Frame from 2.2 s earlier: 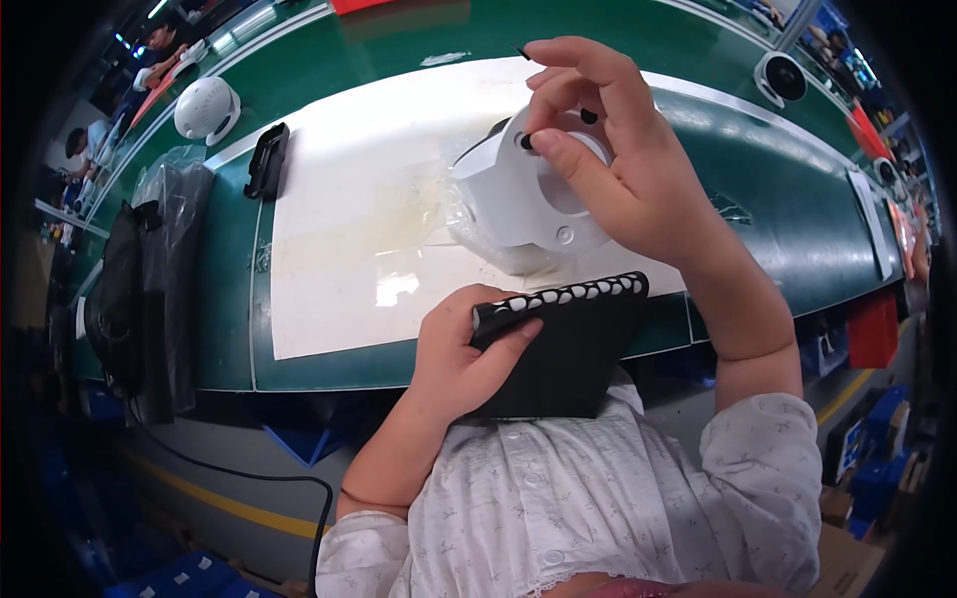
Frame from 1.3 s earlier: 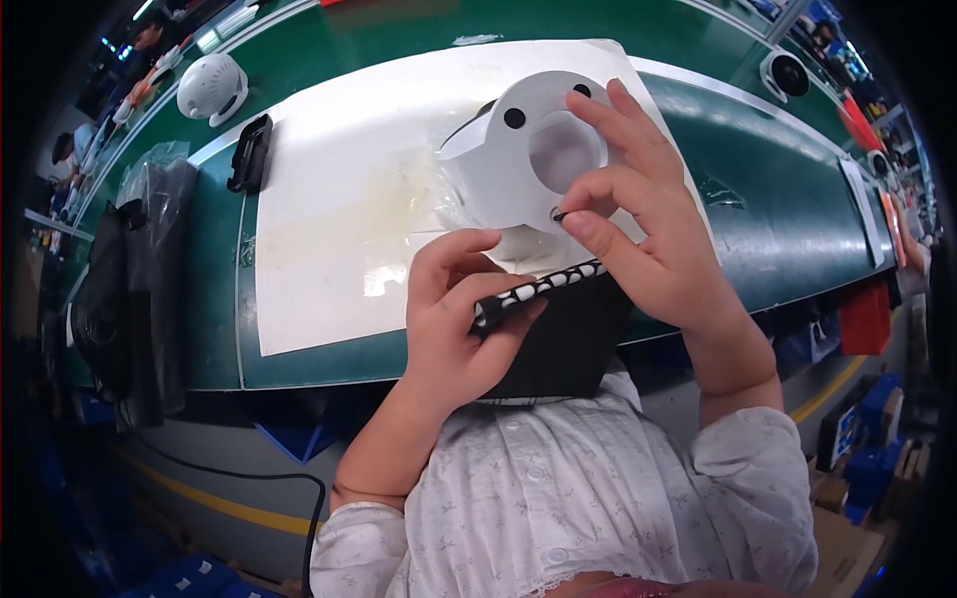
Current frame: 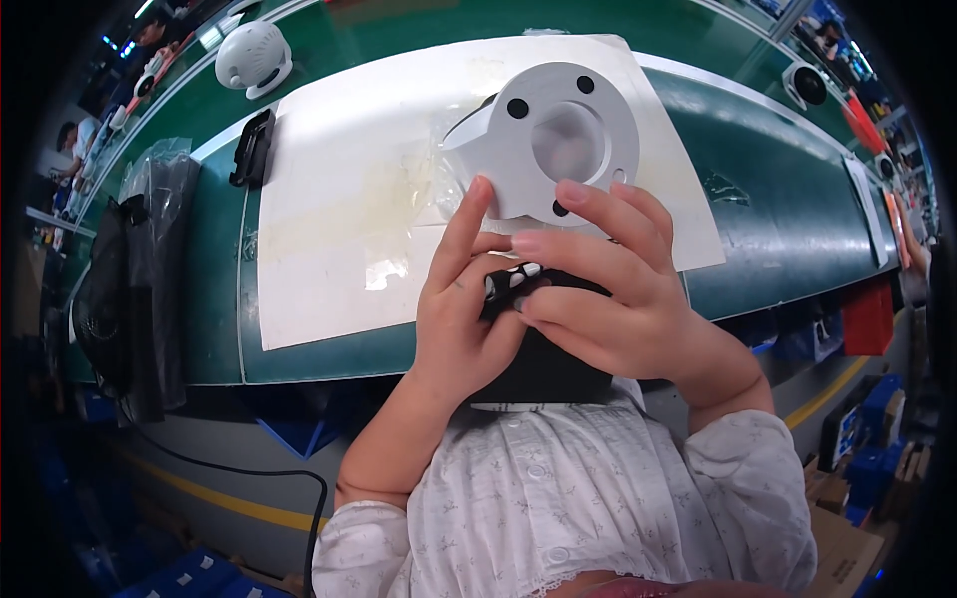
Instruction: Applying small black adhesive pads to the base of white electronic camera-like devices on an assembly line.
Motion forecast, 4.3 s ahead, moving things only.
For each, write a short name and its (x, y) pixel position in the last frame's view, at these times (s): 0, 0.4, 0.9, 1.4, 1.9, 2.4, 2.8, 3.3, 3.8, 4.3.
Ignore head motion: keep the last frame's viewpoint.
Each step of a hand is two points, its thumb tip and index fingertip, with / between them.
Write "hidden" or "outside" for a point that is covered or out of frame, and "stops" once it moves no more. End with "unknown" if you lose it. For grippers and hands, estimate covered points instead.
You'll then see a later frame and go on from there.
white camera-like device: (541, 149) (541, 149) (541, 149) (549, 146) outside (621, 12) stops
white camera-like device: (253, 58) (253, 58) (253, 58) (253, 58) (253, 58) (253, 58) outside (496, 94) (532, 149) (532, 149)
black adhesive pad sheet: (546, 347) (566, 324) (563, 328) (548, 319) (522, 308) (506, 308) (500, 305) (527, 322) (533, 318) (533, 330)
left hand: (514, 288)/(520, 265) (531, 283)/(517, 269) (529, 287)/(520, 268) (512, 306)/(496, 279) (480, 303)/(455, 295) (466, 322)/(445, 306) (458, 317)/(446, 297) (484, 337)/(459, 328) (499, 307)/(472, 259) (491, 304)/(470, 305)
right hand: (549, 306)/(555, 299) (626, 188)/(631, 173) (638, 243)/(632, 182) (586, 95)/(572, 86) (562, 24)/(564, 23) (371, 73)/(371, 57) (379, 36)/(378, 23) (573, 73)/(563, 87) (586, 284)/(596, 249) (600, 286)/(607, 257)

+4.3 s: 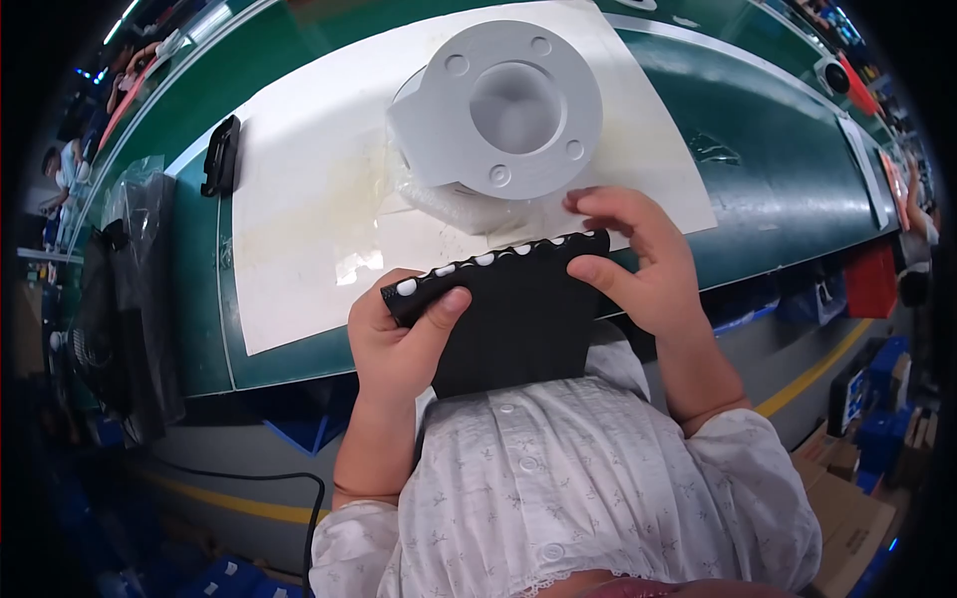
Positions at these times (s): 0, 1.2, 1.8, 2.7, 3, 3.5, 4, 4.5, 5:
black adhesive pad sheet: (508, 314) (514, 315) (516, 318) (516, 320) (517, 320) (513, 322) (514, 323) (516, 322) (506, 342)
small black round pad: hidden (556, 3) (515, 45) (465, 71) stops
small black round pad: hidden hidden hidden (444, 3) (514, 164) (504, 183) stops
left hand: (462, 290)/(442, 291) (475, 292)/(456, 294) (480, 297)/(464, 291) (483, 298)/(466, 295) stops
right hand: (578, 261)/(584, 228) (558, 41)/outside (503, 28)/outside (512, 118)/(461, 31) (545, 161)/(540, 146) (523, 195)/(530, 178) (534, 209)/(524, 178) (546, 208)/(534, 183) (516, 299)/(497, 293)

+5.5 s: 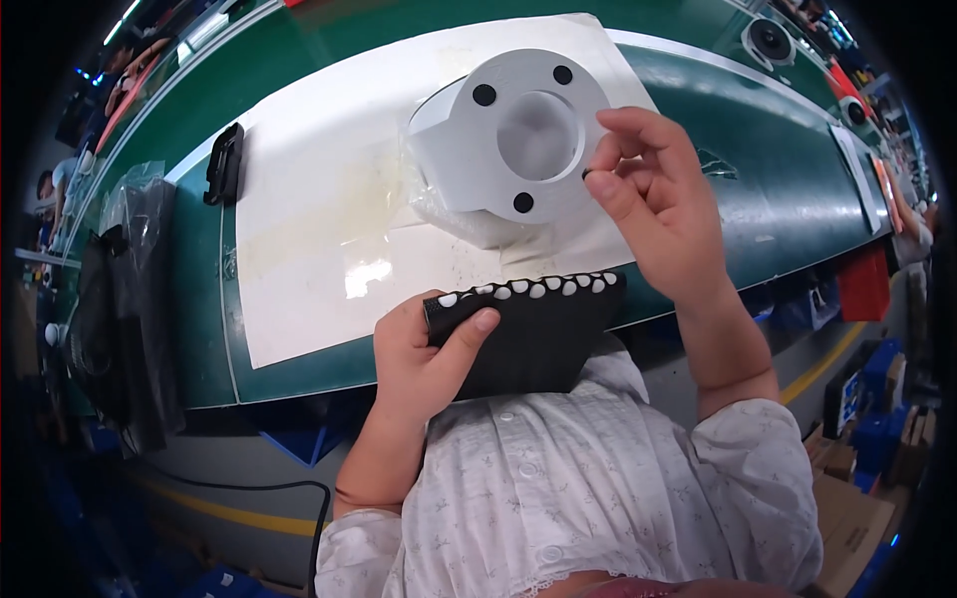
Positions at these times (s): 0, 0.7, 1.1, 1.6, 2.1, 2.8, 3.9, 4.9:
white camera-like device: (513, 141) (513, 141) (499, 129) outside outside stops
left hand: (491, 312)/(479, 308) (490, 316)/(478, 311) (499, 323)/(477, 327) (508, 335)/(480, 340) (490, 332)/(462, 330) (473, 318)/(450, 330) (493, 337)/(467, 319) (495, 345)/(470, 338)
right hand: (597, 180)/(599, 121) (627, 249)/(605, 182) (581, 157)/(561, 106) (542, 7)/(532, 1) (529, 66)/(530, 49) (554, 115)/(539, 97) (773, 168)/(779, 174) (869, 512)/(860, 474)

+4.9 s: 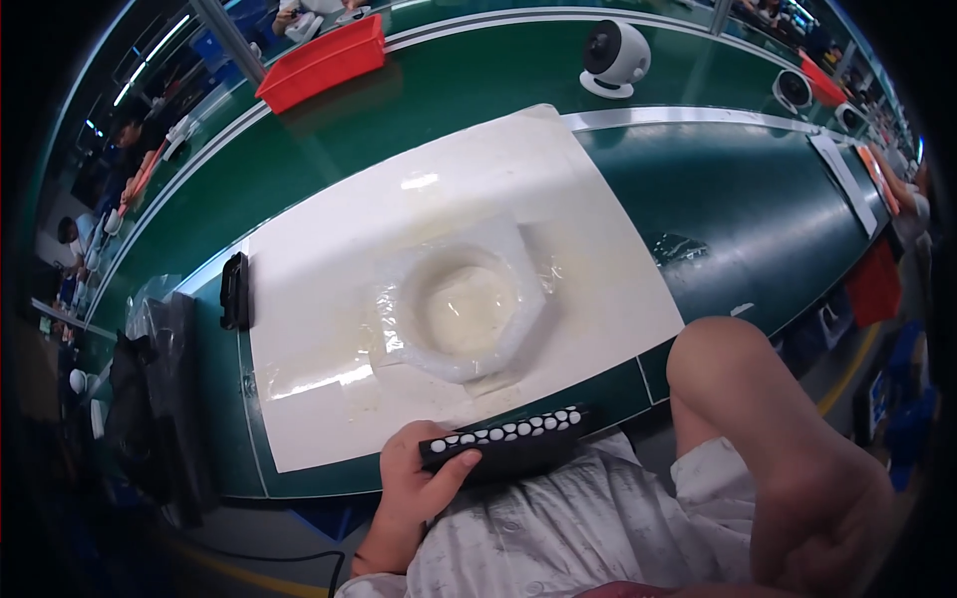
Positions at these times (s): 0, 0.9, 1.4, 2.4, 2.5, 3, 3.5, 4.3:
black adhesive pad sheet: (508, 446) (512, 446) (496, 446) (443, 366) (443, 368) (442, 370) stops
left hand: (475, 457)/(454, 452) (478, 452)/(457, 444) (489, 439)/(459, 415) (402, 314)/(406, 308) (399, 315)/(404, 307) (397, 317)/(401, 306) stops
right hand: outside/(786, 583) outside (520, 140)/(496, 136) (496, 322)/(480, 262) (493, 324)/(476, 270) stops

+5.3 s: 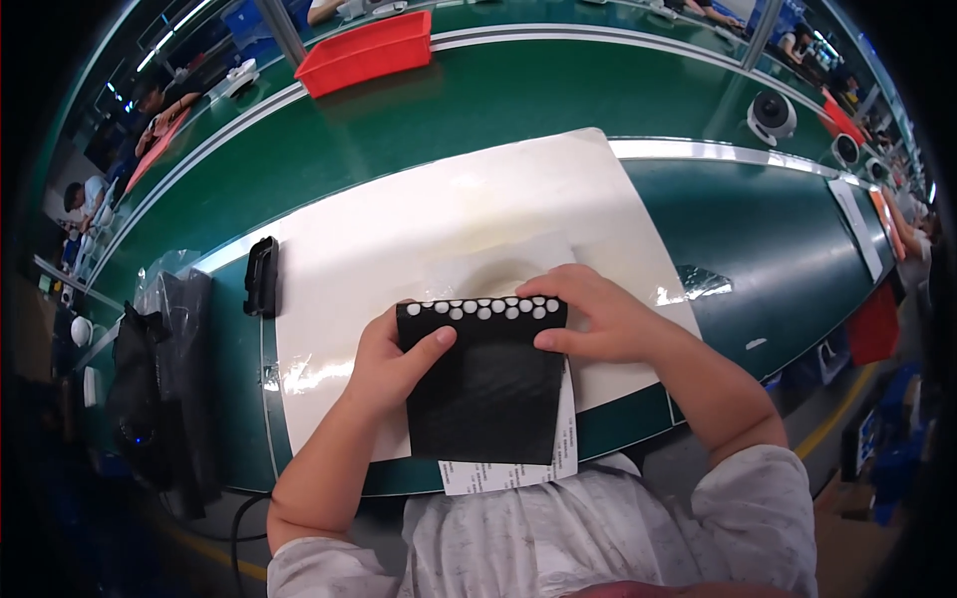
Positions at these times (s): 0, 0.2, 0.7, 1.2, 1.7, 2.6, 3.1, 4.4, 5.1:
black adhesive pad sheet: (487, 386) (498, 382) (509, 370) (515, 372) (510, 381) (513, 390) (517, 394) (529, 383) (526, 384)
left hand: (449, 331)/(443, 321) (454, 333)/(445, 302) (455, 343)/(438, 280) (460, 333)/(449, 303) (449, 328)/(452, 323) (459, 336)/(451, 307) (460, 336)/(447, 337) (475, 324)/(465, 310) (482, 319)/(467, 301)
right hand: (544, 346)/(525, 296) (548, 321)/(528, 288) (562, 298)/(548, 265) (570, 290)/(556, 263) (555, 332)/(549, 275) (557, 333)/(551, 282) (561, 321)/(555, 292) (574, 303)/(571, 277) (580, 299)/(577, 272)

